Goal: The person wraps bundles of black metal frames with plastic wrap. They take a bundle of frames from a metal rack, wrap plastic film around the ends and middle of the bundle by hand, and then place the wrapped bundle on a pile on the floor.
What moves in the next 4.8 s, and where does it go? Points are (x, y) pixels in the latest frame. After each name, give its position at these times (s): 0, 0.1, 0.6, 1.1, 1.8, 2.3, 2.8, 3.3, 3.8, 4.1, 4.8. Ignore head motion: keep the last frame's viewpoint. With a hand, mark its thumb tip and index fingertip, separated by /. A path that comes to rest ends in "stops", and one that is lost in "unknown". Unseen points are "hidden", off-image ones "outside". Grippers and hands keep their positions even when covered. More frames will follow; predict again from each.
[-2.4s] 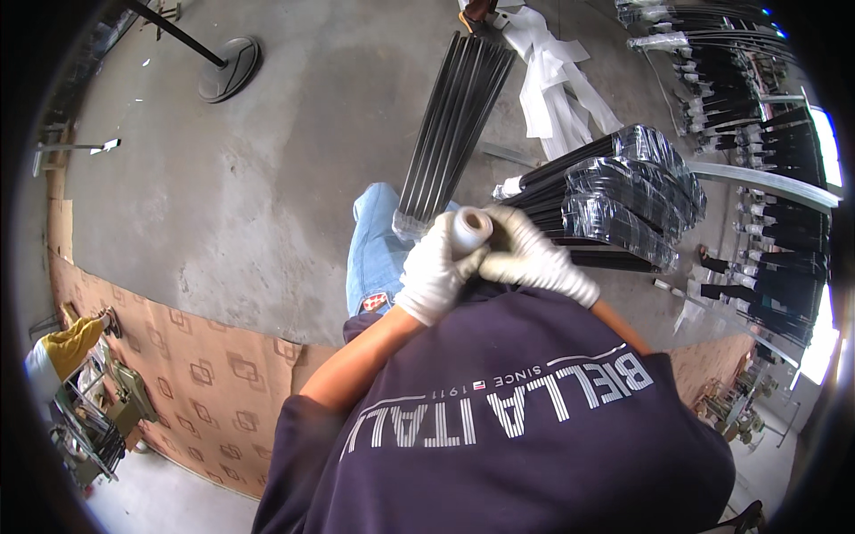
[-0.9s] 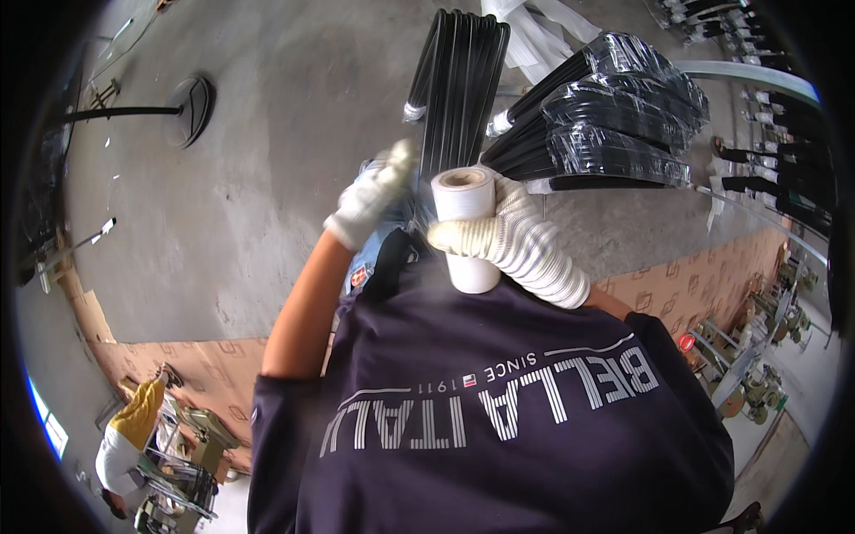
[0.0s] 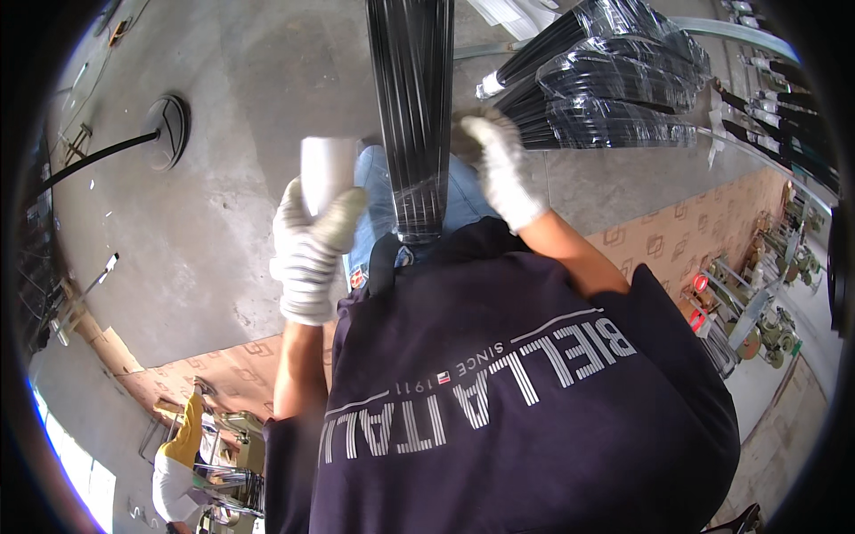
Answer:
roll of plastic wrap: (329, 180) (412, 157) (353, 142) (304, 133) (491, 99) (327, 128) (420, 51) (348, 54) (295, 62) outside (386, 11)
bundle of black metal frames: (414, 107) (414, 107) (414, 116) (386, 115) (432, 72) (375, 119) (418, 123) (420, 108) (380, 118) (425, 86) (390, 128)
left hand: (364, 191)/(340, 179) (435, 189)/(387, 160) (392, 147)/(394, 138) (323, 105)/(335, 126) (510, 120)/(473, 116) (300, 109)/(349, 103) (396, 24)/(387, 33) (373, 46)/(372, 54) (278, 42)/(316, 68) outside/(380, 14) (373, 86)/(386, 81)
right hand: (455, 116)/(437, 123) (457, 126)/(450, 133) (411, 132)/(404, 134) (408, 8)/(334, 31) (493, 93)/(470, 94) (362, 116)/(353, 121) (408, 27)/(429, 24) (436, 46)/(424, 45) (410, 50)/(393, 55) outside (414, 92)/(406, 82)

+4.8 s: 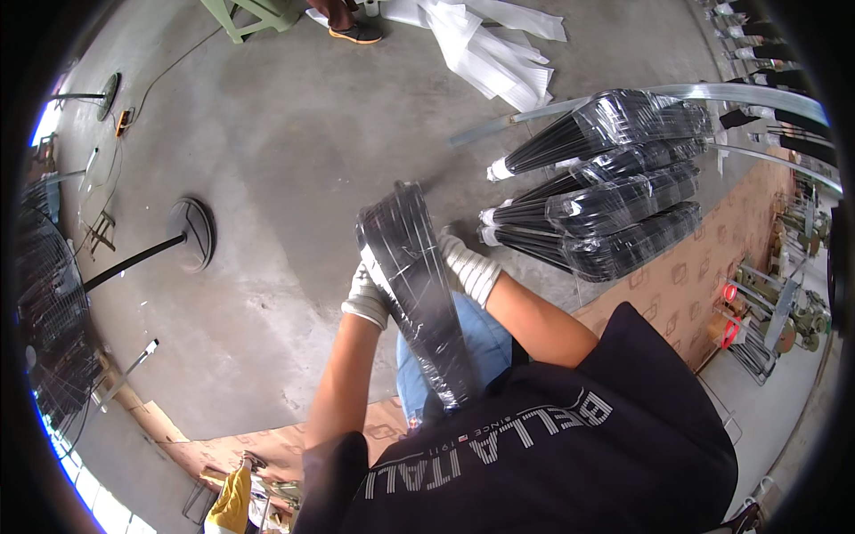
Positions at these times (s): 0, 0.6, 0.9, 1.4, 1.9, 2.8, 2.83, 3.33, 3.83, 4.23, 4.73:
roll of plastic wrap: (392, 187) (396, 185) (502, 162) (426, 229) (386, 193) (384, 231) (383, 232) (382, 254) (212, 306) (352, 327) (368, 260)
bundle of black metal frames: (418, 287) (459, 293) (477, 281) (459, 284) (469, 283) (479, 277) (476, 279) (377, 327) (402, 320) (461, 272) (442, 358)
left hand: (394, 237)/(404, 227) (345, 151)/(375, 150) (464, 170)/(470, 163) (445, 246)/(449, 237) (354, 162)/(379, 173) (452, 206)/(475, 205) (447, 207)/(468, 206) (363, 238)/(383, 221) (185, 319)/(196, 274) (321, 311)/(358, 287) (332, 225)/(373, 208)
right hand: (432, 238)/(423, 229) (385, 147)/(370, 160) (489, 150)/(484, 156) (475, 216)/(460, 225) (414, 148)/(392, 155) (510, 209)/(492, 218) (507, 210)/(490, 218) (373, 225)/(372, 217) (413, 188)/(403, 201) (496, 289)/(484, 270) (404, 245)/(432, 228)

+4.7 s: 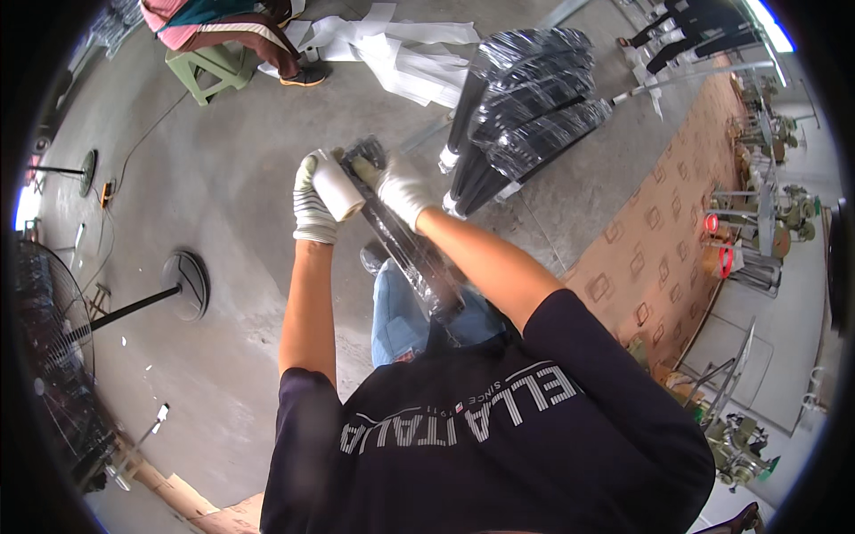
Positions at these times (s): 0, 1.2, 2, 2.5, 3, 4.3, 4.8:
roll of plastic wrap: (334, 186) (346, 191) (530, 278) (537, 224) (528, 204) (397, 310) (325, 302)
bundle of black metal frames: (403, 238) (425, 251) (565, 248) (566, 188) (561, 171) (574, 172) (574, 172)
left hand: (304, 155)/(333, 150) (332, 150)/(344, 159) (515, 242)/(528, 243) (512, 201)/(522, 197) (503, 184)/(512, 176) (359, 282)/(396, 270) (289, 285)/(322, 264)
right hand: (358, 167)/(381, 165) (449, 322)/(447, 284) (620, 266)/(604, 242) (597, 179)/(589, 172) (589, 150)/(584, 147) (432, 311)/(435, 298) (349, 304)/(352, 287)

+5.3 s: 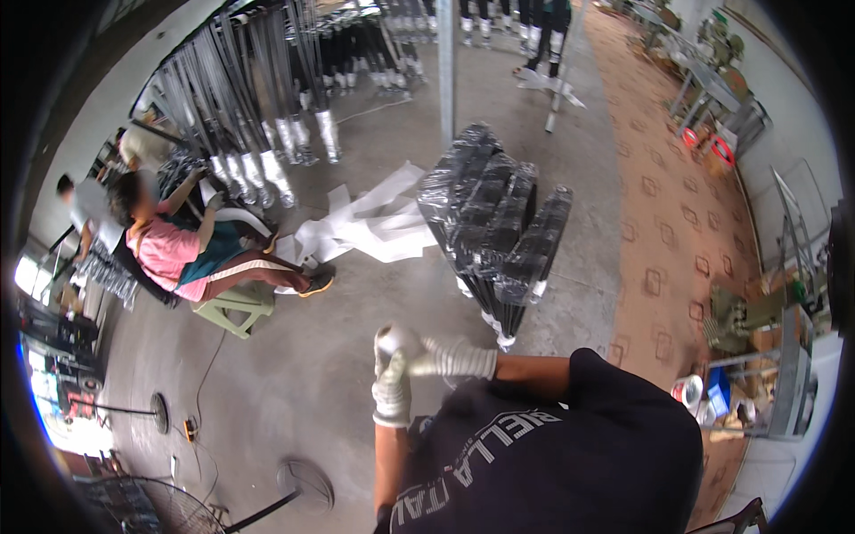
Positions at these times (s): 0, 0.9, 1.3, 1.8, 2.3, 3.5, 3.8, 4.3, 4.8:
roll of plastic wrap: (397, 344) (510, 265) (480, 267) (449, 273) (421, 277) (411, 335) (419, 340) (441, 343) (436, 378)
left hand: (401, 355)/(390, 327) (413, 299)/(401, 279) (473, 268)/(462, 237) (444, 278)/(430, 263) (427, 306)/(390, 269) (367, 323)/(369, 323) (372, 314)/(371, 309) (364, 312)/(370, 314) (397, 339)/(404, 345)
right hand: (393, 365)/(382, 353) (509, 264)/(509, 265) (483, 285)/(479, 267) (468, 270)/(465, 248) (439, 281)/(434, 242) (412, 347)/(401, 302) (430, 321)/(411, 314) (453, 325)/(426, 316) (433, 346)/(422, 352)

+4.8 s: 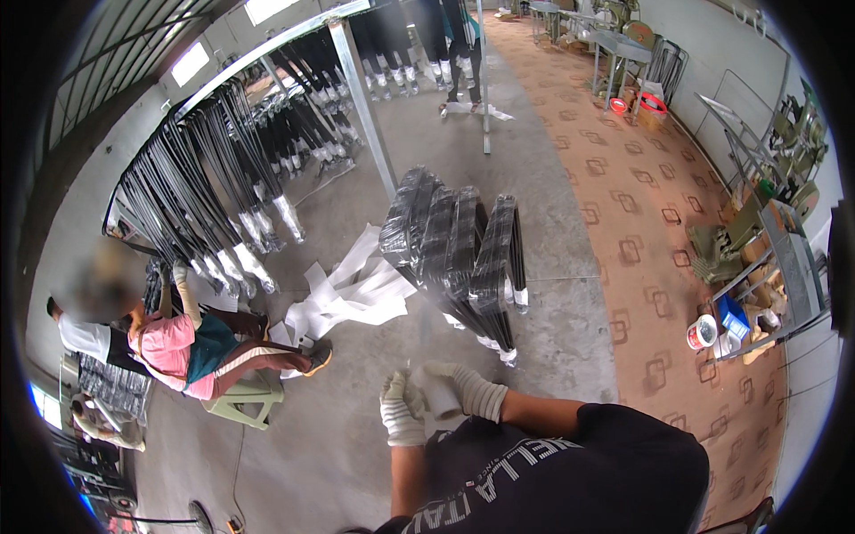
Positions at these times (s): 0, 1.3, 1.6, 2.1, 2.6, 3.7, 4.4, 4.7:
roll of plastic wrap: (440, 394) (384, 331) (390, 278) (429, 302) (423, 306) (686, 352) (671, 177) (642, 143)
left hand: (394, 369)/(402, 373) (324, 338)/(329, 340) (338, 289)/(344, 292) (406, 252)/(409, 255) (399, 264)/(402, 268) (666, 304)/(661, 308) (643, 206)/(643, 212) (617, 157)/(616, 162)
right hand: (427, 365)/(421, 375) (373, 311)/(370, 321) (385, 258)/(375, 273) (436, 277)/(423, 284) (428, 279)/(416, 291) (706, 332)/(684, 329) (683, 160)/(661, 160) (650, 127)/(629, 133)

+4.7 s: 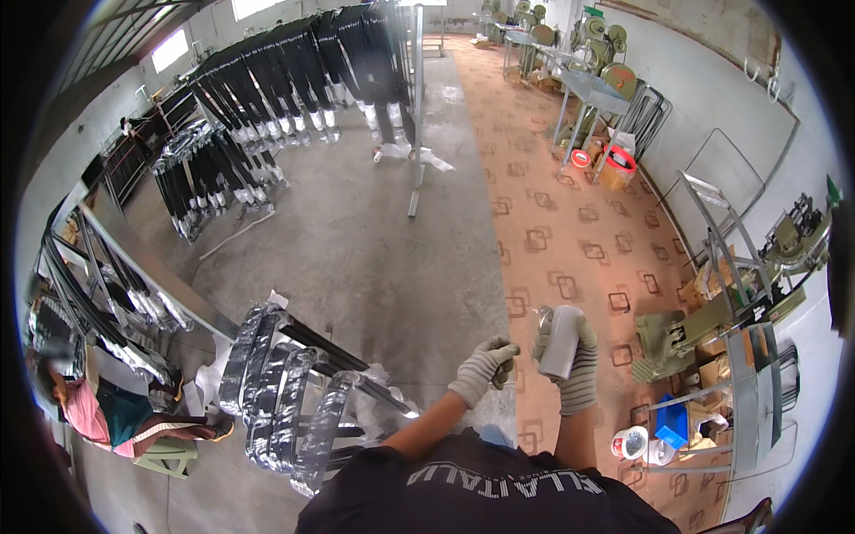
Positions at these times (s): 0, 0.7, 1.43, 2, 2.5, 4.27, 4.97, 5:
roll of plastic wrap: (561, 342) (522, 206) (360, 249) (290, 266) (295, 320) (315, 351) (333, 277) (332, 277)
bundle of black metal frames: (325, 427) (325, 427) (325, 427) (325, 427) (325, 427) (339, 442) (327, 432) (326, 432)
left hand: (514, 347)/(512, 351) (495, 212)/(494, 218) (361, 346)/(365, 345) (302, 322)/(311, 317) (327, 412)/(325, 409) (344, 446)/(340, 436) (333, 437)/(338, 426) (335, 440)/(340, 427)
right hand: (586, 318)/(547, 314) (526, 189)/(505, 201) (342, 232)/(348, 266) (276, 254)/(276, 284) (281, 330)/(283, 345) (296, 356)/(297, 361) (314, 270)/(315, 290) (313, 270)/(315, 291)

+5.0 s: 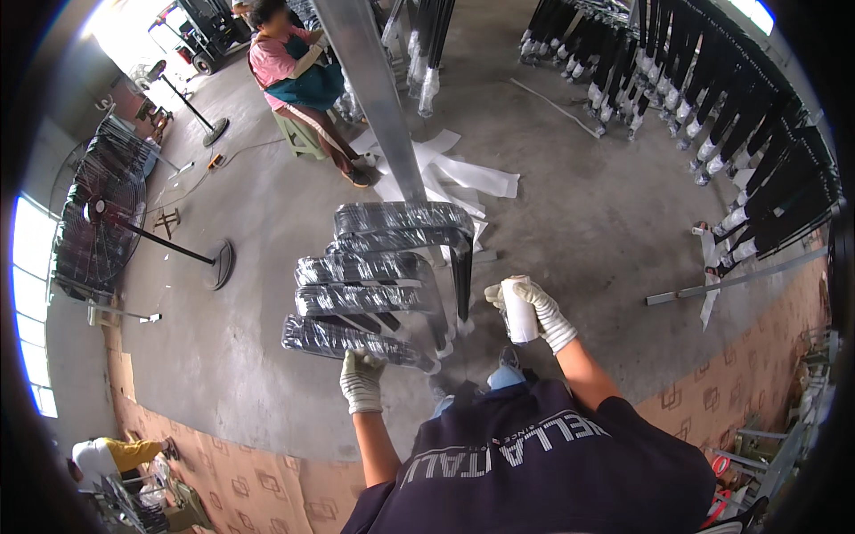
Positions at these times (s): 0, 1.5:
left hand: (345, 350)/(359, 353) (464, 328)/(471, 326)
right hand: (518, 285)/(498, 288) (519, 304)/(505, 303)

